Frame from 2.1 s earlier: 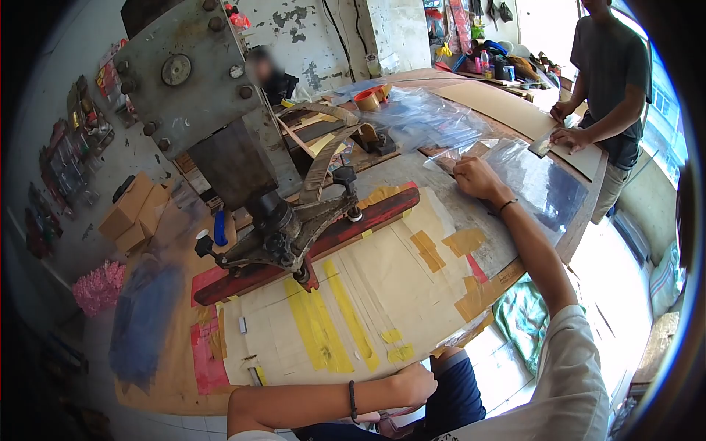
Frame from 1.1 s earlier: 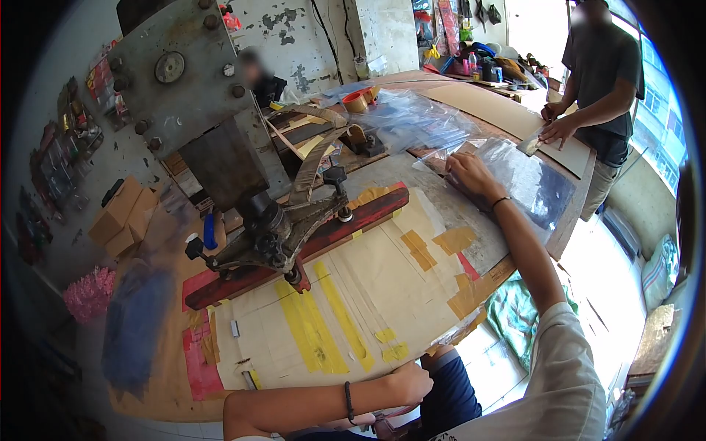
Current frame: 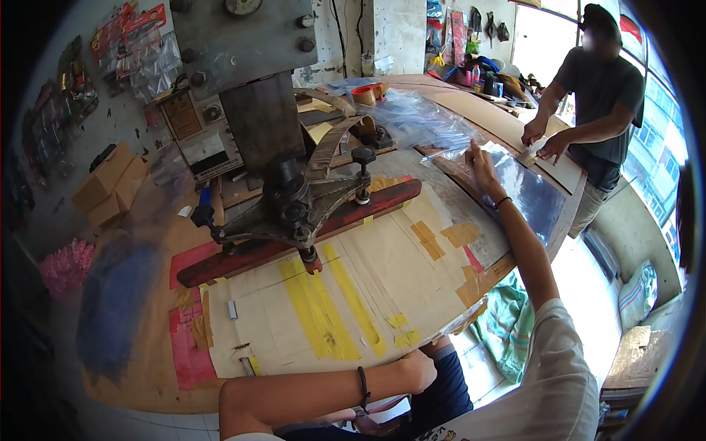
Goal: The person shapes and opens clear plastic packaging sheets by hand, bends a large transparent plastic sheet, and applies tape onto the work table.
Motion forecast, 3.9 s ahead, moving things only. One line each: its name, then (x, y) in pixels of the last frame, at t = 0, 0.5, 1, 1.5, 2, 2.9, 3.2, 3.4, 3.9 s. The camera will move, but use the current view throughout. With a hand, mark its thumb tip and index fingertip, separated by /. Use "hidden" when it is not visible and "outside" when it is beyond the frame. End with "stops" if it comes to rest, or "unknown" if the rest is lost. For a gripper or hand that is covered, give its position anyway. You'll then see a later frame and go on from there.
stack of clear plastic sheets: (507, 185) (508, 193) (510, 203) (505, 171) (430, 161) (301, 204) (297, 201) (293, 204) (279, 205)
left hand: (417, 390)/(412, 378) (434, 389)/(429, 378) (495, 314)/(457, 266) (424, 188)/(415, 179) (402, 182)/(398, 163) (254, 259)/(242, 248) (256, 255)/(242, 243) (257, 255)/(242, 244) (219, 238)/(211, 248)
right hand: (471, 139)/(474, 165) (446, 164)/(453, 187) (493, 133)/(487, 166) (453, 24)/(427, 95) (536, 125)/(515, 116) (413, 169)/(405, 168) (400, 180)/(389, 194) (403, 179)/(390, 196) (379, 198)/(375, 194)

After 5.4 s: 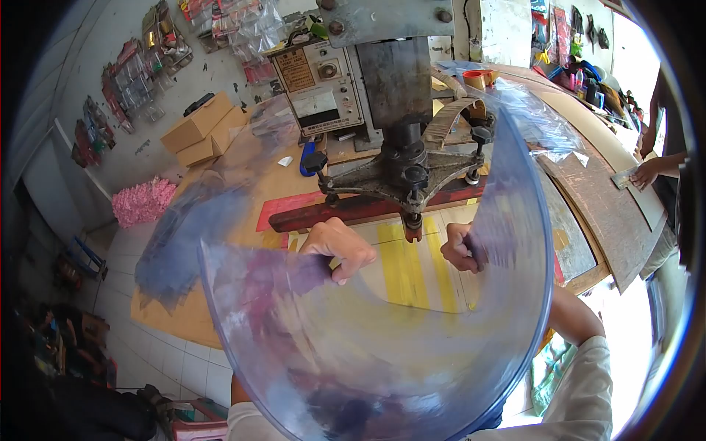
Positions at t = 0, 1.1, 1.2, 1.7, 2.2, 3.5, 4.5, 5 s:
stack of clear plastic sheets: (397, 364) (355, 323) (346, 303) (403, 195) (412, 189) (402, 225) (405, 228) (403, 232)
left hand: (307, 272)/(343, 282) (363, 267)/(412, 244) (349, 238)/(386, 212) (379, 275)/(336, 184) (407, 248)/(381, 216) (392, 242)/(377, 203) (379, 247)/(372, 206) (384, 253)/(373, 208)
right hand: (495, 240)/(434, 255) (421, 257)/(408, 260) (432, 248)/(416, 244) (415, 313)/(416, 221) (430, 276)/(431, 239) (439, 288)/(428, 237) (452, 310)/(438, 264) (463, 303)/(437, 258)

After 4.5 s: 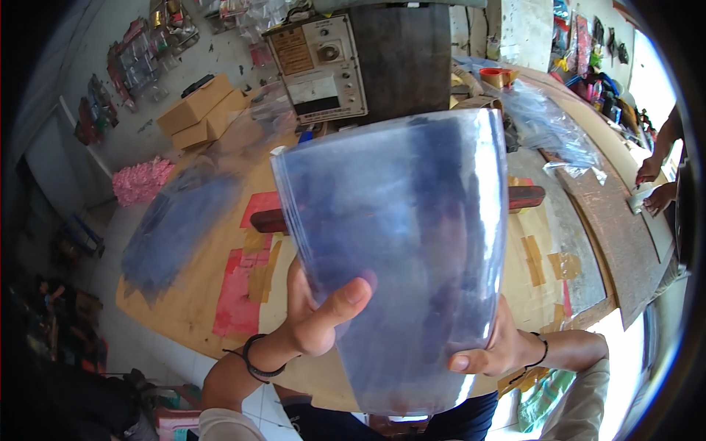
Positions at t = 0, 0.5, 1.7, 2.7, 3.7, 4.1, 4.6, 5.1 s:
stack of clear plastic sheets: (399, 259) (380, 269) (407, 237) (648, 271) (599, 285) (598, 282) (611, 288) (621, 280)
left hand: (361, 286)/(359, 225) (366, 295)/(361, 228) (346, 292)/(339, 220) (411, 393)/(423, 371) (552, 337)/(573, 297) (555, 339)/(564, 281) (551, 363)/(570, 326) (570, 341)/(591, 308)
right hand: (445, 363)/(437, 303) (460, 358)/(436, 292) (450, 347)/(439, 265) unknown

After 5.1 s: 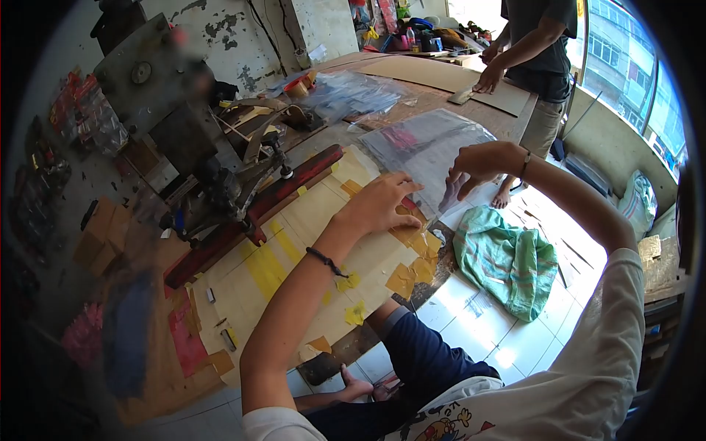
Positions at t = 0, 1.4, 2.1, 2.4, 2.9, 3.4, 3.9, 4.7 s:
left hand: (420, 221)/(420, 189) (415, 212)/(412, 192) (414, 212)/(408, 193) (413, 211)/(408, 192) (413, 209)/(408, 191) (413, 208)/(409, 190) (409, 207)/(407, 185) (407, 203)/(407, 185)
right hand: (462, 204)/(452, 189) (434, 208)/(422, 196) (429, 193)/(427, 194) (438, 205)/(440, 202) (387, 262)/(372, 255) (306, 347)/(284, 341) (427, 195)/(424, 194) (426, 208)/(424, 208)

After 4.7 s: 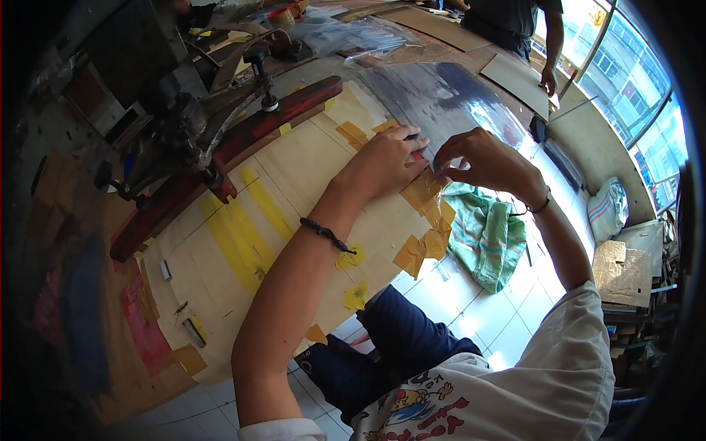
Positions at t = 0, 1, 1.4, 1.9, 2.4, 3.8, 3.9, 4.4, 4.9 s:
right hand: (448, 172)/(444, 171) (449, 170)/(451, 161) (449, 167)/(449, 161) (450, 171)/(452, 163) (452, 167)/(456, 163) (438, 158)/(430, 154) stops

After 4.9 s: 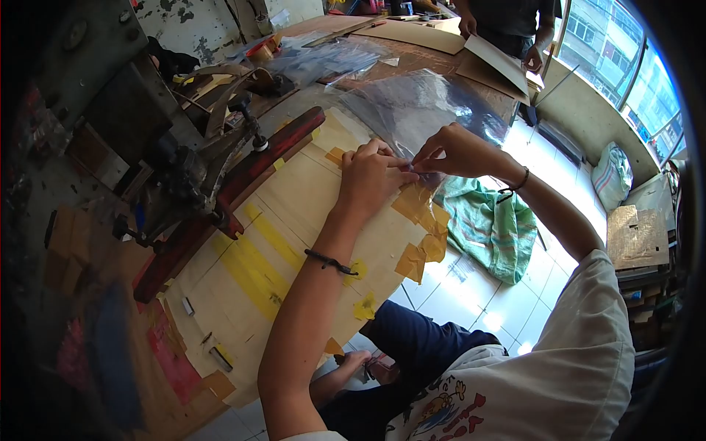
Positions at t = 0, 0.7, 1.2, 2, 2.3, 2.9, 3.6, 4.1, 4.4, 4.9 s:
single clear plastic sheet: hidden hidden hidden hidden hidden (481, 109) (618, 156) (526, 155) (361, 259) (274, 300)
left hand: (414, 177)/(405, 162) (413, 178)/(404, 163) (415, 177)/(403, 164) (411, 180)/(406, 165) (415, 178)/(410, 161) (420, 187)/(414, 164) (440, 189)/(432, 164) (470, 234)/(470, 223) (326, 362)/(341, 363) (253, 407)/(232, 397)
right hand: (418, 168)/(416, 164) (421, 167)/(413, 166) (425, 166)/(413, 167) (430, 132)/(428, 138) (416, 162)/(414, 151) (495, 33)/(490, 28) (607, 86)/(604, 91) (474, 24)/(452, 6) (322, 139)/(304, 103) (344, 277)/(314, 242)

